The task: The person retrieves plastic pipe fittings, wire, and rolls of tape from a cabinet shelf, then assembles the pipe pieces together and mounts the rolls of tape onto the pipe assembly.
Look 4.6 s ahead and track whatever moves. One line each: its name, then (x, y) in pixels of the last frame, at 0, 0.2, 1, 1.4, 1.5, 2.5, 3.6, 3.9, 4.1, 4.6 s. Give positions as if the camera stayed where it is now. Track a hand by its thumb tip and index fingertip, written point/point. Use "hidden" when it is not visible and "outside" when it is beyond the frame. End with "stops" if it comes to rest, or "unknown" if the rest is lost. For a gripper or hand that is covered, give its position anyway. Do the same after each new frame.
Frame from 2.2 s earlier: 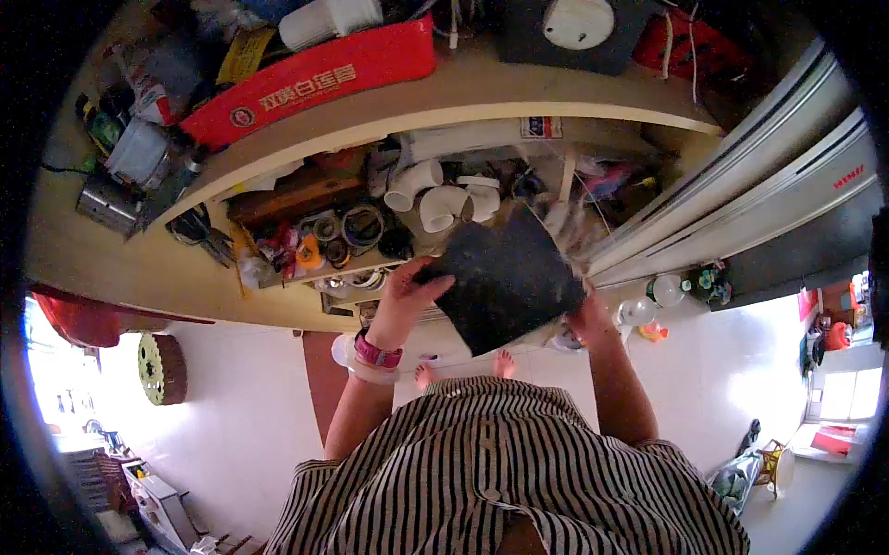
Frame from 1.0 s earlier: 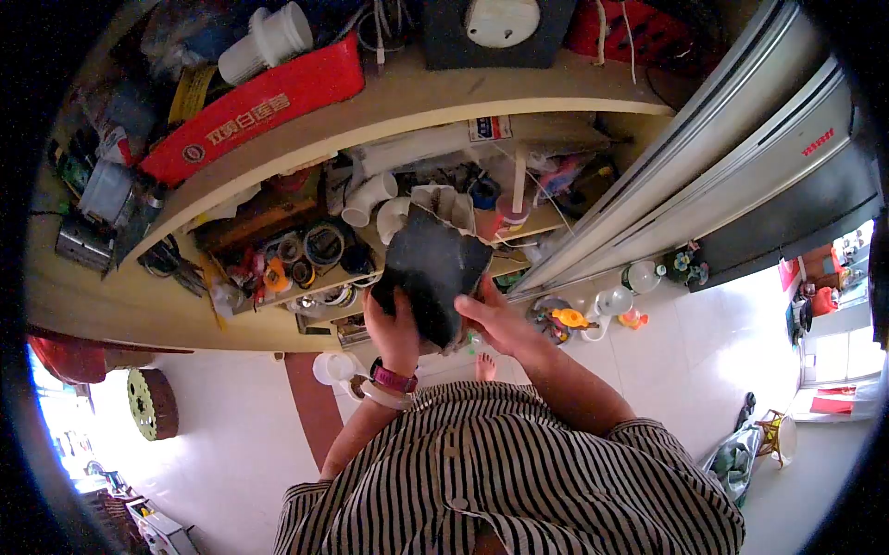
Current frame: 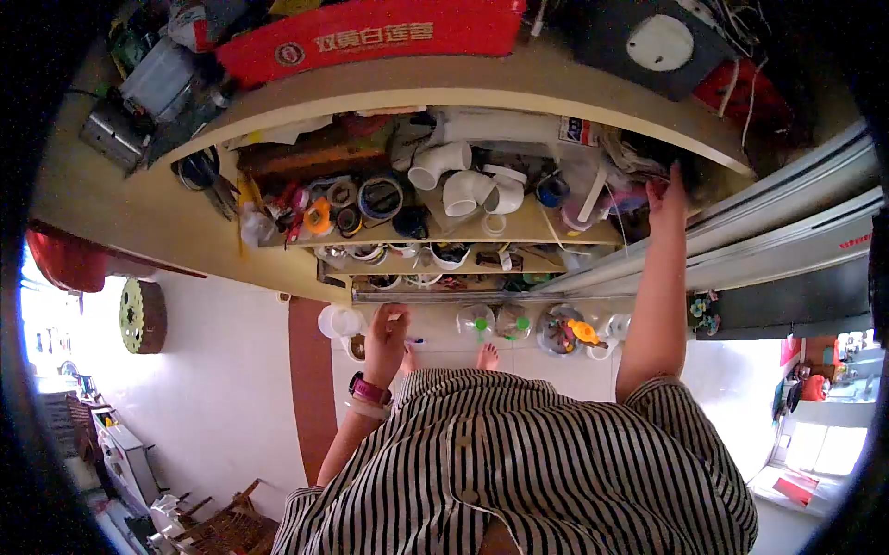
white plastic pipe elbow: (467, 190) (467, 190) (468, 189) (458, 196) (452, 194) (435, 306) (401, 294) (393, 301) (384, 302) (370, 303)
white plastic pipe elbow: (439, 162) (439, 162) (439, 162) (447, 163) (439, 159) (418, 279) (419, 262) (409, 268) (403, 268) (398, 270)
white plastic pipe elbow: (504, 190) (504, 190) (511, 188) (518, 191) (517, 192) (487, 298) (467, 196) (459, 174) stops
left hand: (405, 318)/(404, 310) (404, 311)/(399, 301) (455, 204)/(446, 175) (433, 187)/(433, 173) (415, 185)/(417, 174) (399, 320)/(402, 295) (396, 303)/(405, 285) (377, 306)/(385, 291) (367, 303)/(381, 289) (358, 302)/(375, 287)
right hand: (670, 162)/(661, 166) (658, 192)/(657, 191) (517, 195)/(525, 180) (542, 187)/(529, 193) (545, 186)/(529, 196) (498, 278)/(479, 272) (498, 193)/(487, 194) (475, 202)/(475, 177) (505, 177)/(508, 150) (565, 132)/(570, 132)

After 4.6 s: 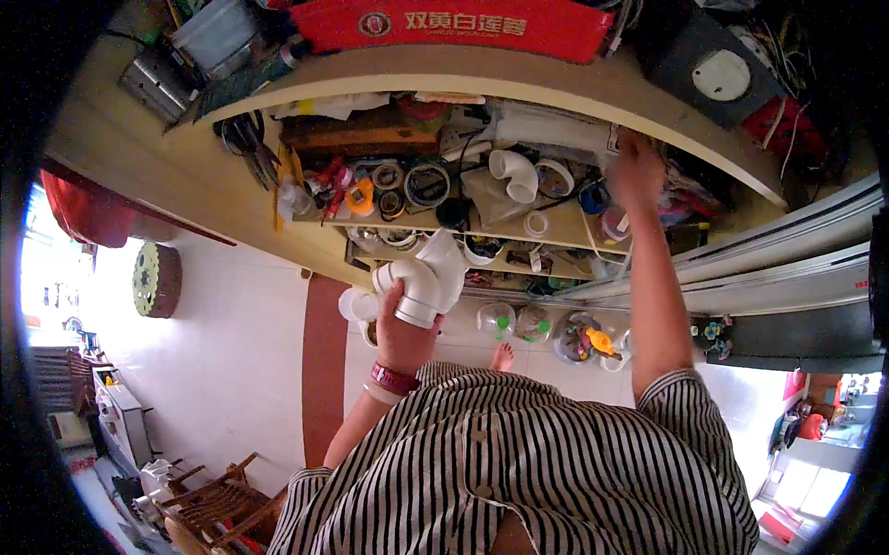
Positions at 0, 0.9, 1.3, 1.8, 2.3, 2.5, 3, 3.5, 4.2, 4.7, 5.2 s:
white plastic pipe elbow: (413, 287) (443, 285) (450, 293) (487, 311) (430, 285) (452, 285) (494, 321) (475, 316) (423, 286) (443, 304) (447, 301)
white plastic pipe elbow: (443, 258) (488, 265) (497, 273) (531, 291) (504, 301) (499, 320) (487, 365) (508, 331) (484, 331) (510, 313) (515, 316)
long thin white plastic strip: hidden (696, 268) (659, 264) (549, 275) (564, 278) (531, 301) (461, 265) (516, 242) (492, 297) stops
left hand: (400, 286)/(418, 272) (455, 304)/(443, 263) (469, 320)/(455, 273) (504, 337)/(493, 291) (438, 305)/(431, 271) (463, 309)/(454, 272) (497, 359)/(500, 317) (481, 346)/(480, 291) (430, 306)/(427, 270) (448, 320)/(428, 283) (447, 327)/(430, 291)
right hand: (616, 143)/(620, 144) (744, 278)/(727, 270) (639, 259)/(625, 259) (544, 277)/(529, 259) (541, 285)/(531, 269) (540, 282)/(531, 262) (496, 285)/(474, 283) (505, 262)/(495, 264) (502, 309)/(501, 302) (508, 306)/(509, 299) (506, 305)/(512, 301)

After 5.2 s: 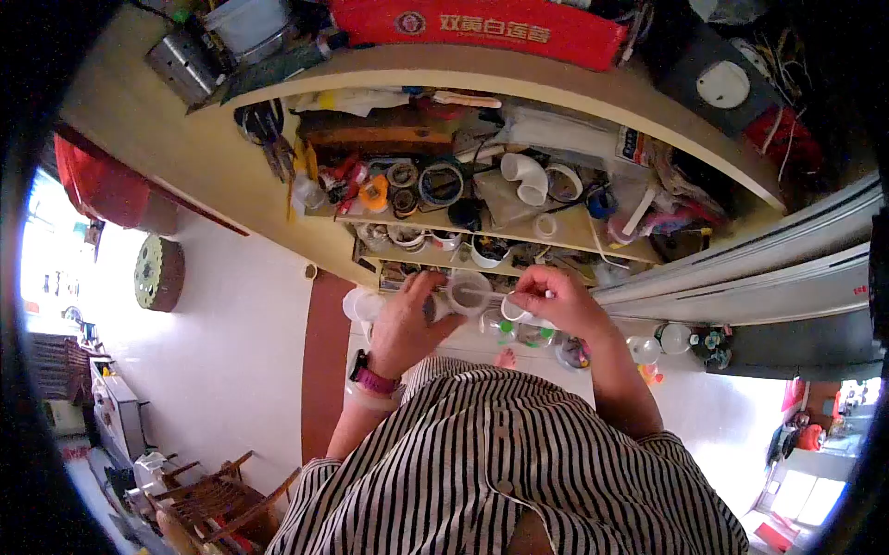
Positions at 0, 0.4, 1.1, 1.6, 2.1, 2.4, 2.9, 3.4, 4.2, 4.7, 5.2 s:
white plastic pipe elbow: (458, 294) (503, 346) (509, 325) (395, 282) (393, 301) (370, 319) (390, 305) (383, 306) (382, 313) (409, 301) (405, 305)
white plastic pipe elbow: (525, 309) (519, 304) (550, 327) (438, 265) (436, 281) (403, 297) (428, 285) (420, 286) (418, 294) (440, 285) (434, 285)
long thin white plastic strip: (500, 296) (528, 253) (517, 233) (509, 229) (506, 228) hidden hidden hidden hidden hidden hidden
left hand: (458, 319)/(442, 283) (490, 355)/(491, 329) (502, 337)/(501, 306) (384, 292)/(382, 273) (378, 306)/(375, 287) (353, 324)/(352, 310) (374, 308)/(375, 293) (369, 309)/(370, 293) (366, 316)/(370, 300) (421, 335)/(401, 297) (391, 306)/(400, 302)
right hand: (516, 299)/(522, 296) (543, 271)/(543, 277) (524, 243)/(518, 244) (569, 312)/(571, 312) (624, 126)/(629, 130) (678, 136)/(686, 137) (709, 149)/(718, 144) (589, 206)/(595, 192) (605, 197)/(609, 188) (481, 249)/(486, 234) (459, 235)/(470, 206)

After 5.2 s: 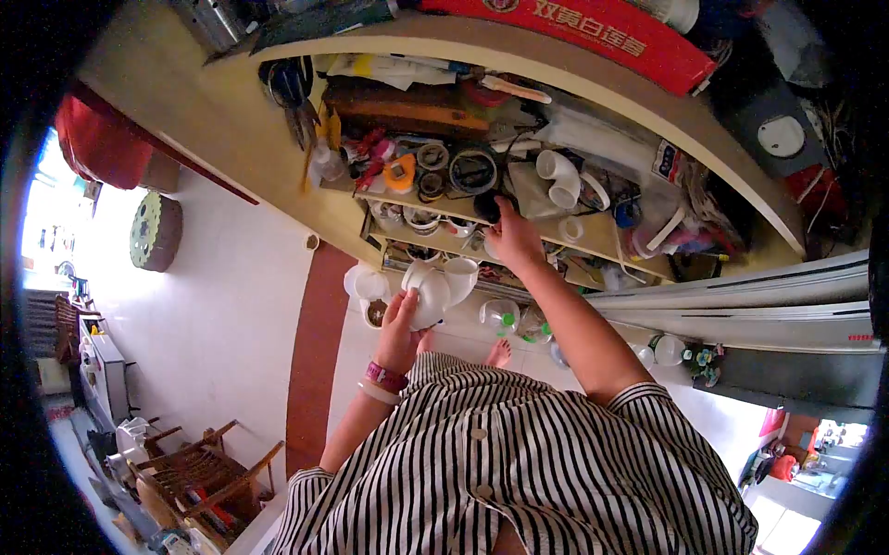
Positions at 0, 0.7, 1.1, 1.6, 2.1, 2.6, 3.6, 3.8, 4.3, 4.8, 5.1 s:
white plastic pipe elbow: (426, 296) (409, 300) (398, 304) (382, 308) (376, 302) (389, 295) (403, 291) (408, 288) (412, 275) (385, 285) (384, 289)
white plastic pipe elbow: (460, 277) (439, 282) (431, 286) (410, 288) (406, 284) (422, 279) (438, 275) (447, 268) (456, 251) (418, 260) (415, 266)
large yellowish tape roll: (472, 172) (480, 157) (423, 155) (394, 144) (385, 139) stops
coil of dark green wire: hidden hidden hidden (468, 164) (468, 164) (468, 164) (533, 144) (552, 175) (566, 269) (528, 159) (508, 159)
left hand: (413, 296)/(421, 291) (394, 299)/(404, 298) (384, 304)/(395, 301) (367, 309)/(379, 304) (361, 302)/(375, 295) (371, 294)/(389, 287) (385, 290)/(401, 281) (389, 291)/(408, 276) (383, 275)/(415, 264) (362, 285)/(387, 276) (365, 292)/(385, 281)
right hand: (485, 226)/(500, 198) (503, 160)/(512, 143) (441, 161)/(448, 142) (421, 145)/(430, 127) (472, 204)/(471, 193) (502, 209)/(500, 198) (564, 150)/(568, 142) (587, 178)/(583, 177) (614, 254)/(592, 264) (560, 165)/(556, 158) (528, 167)/(537, 147)

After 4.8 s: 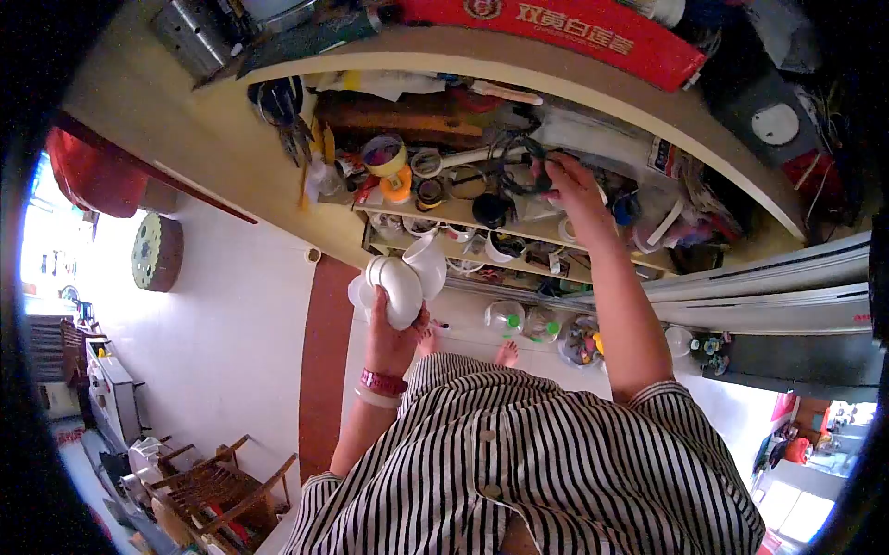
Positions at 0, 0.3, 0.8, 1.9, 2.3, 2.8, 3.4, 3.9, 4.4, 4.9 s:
white plastic pipe elbow: (396, 289) (395, 292) (403, 293) (414, 291) (419, 288) (450, 288) (439, 293) (428, 294) (444, 291) (469, 244)
white plastic pipe elbow: (425, 264) (423, 269) (432, 271) (443, 272) (451, 270) (482, 276) (473, 278) (460, 277) (476, 277) (517, 219)
white plastic pipe elbow: (555, 180) (555, 180) (555, 180) (556, 176) (576, 186) (611, 243) (611, 223) (609, 235) stops
coil of dark green wire: (521, 164) (502, 165) (478, 191) stops
silver pouch with purple label: (535, 203) (535, 203) (535, 203) (535, 203) (535, 203) (535, 203) (535, 203) (542, 166) (580, 212) (516, 294)
left hand: (375, 289)/(398, 281) (378, 296)/(396, 285) (387, 295)/(405, 287) (419, 301)/(412, 282) (411, 295)/(423, 284) (448, 299)/(448, 282) (454, 318)/(435, 282) (448, 321)/(426, 285) (463, 318)/(440, 281) (458, 256)/(499, 252)
right hand: (550, 167)/(546, 161) (521, 171)/(528, 152) (489, 223)/(490, 204) (567, 193)/(576, 161) (607, 181)/(606, 175) (633, 251)/(634, 236) (584, 247)/(596, 228) (574, 190)/(573, 184) (613, 224)/(610, 204) (562, 318)/(593, 258)

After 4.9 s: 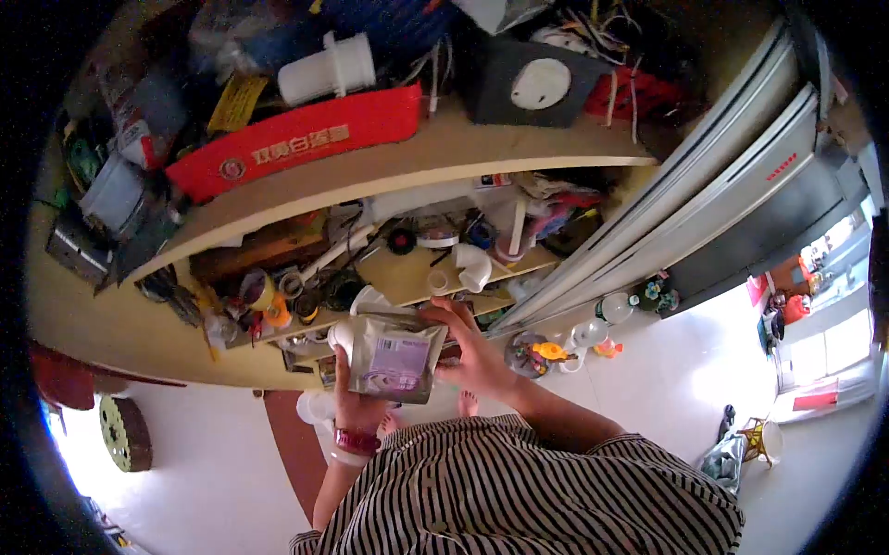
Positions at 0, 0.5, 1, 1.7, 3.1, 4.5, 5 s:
white plastic pipe elbow: (343, 337) (383, 344) (468, 343) (568, 383) (655, 269) (693, 288) (711, 311)
white plastic pipe elbow: (369, 301) (417, 319) (496, 323) (583, 363) (648, 253) (685, 274) (702, 296)
silver pouch with purple label: (394, 358) (420, 394) (647, 288) (650, 244) (717, 225) (743, 171) (740, 154)
white sliding cabinet door with red character: (722, 215) (722, 215) (722, 215) (722, 215) (681, 146) (786, 184) (786, 184)
left hand: (337, 350)/(370, 332) (370, 349)/(413, 342) (452, 340)/(465, 335) (560, 384)/(565, 376) (660, 268)/(652, 263) (696, 285)/(685, 280) (717, 313)/(709, 304)
right hand: (441, 359)/(434, 303) (459, 383)/(452, 352) (673, 287)/(660, 273) (693, 236)/(681, 220) (733, 229)/(729, 227) (762, 185)/(768, 181) (761, 169)/(766, 165)

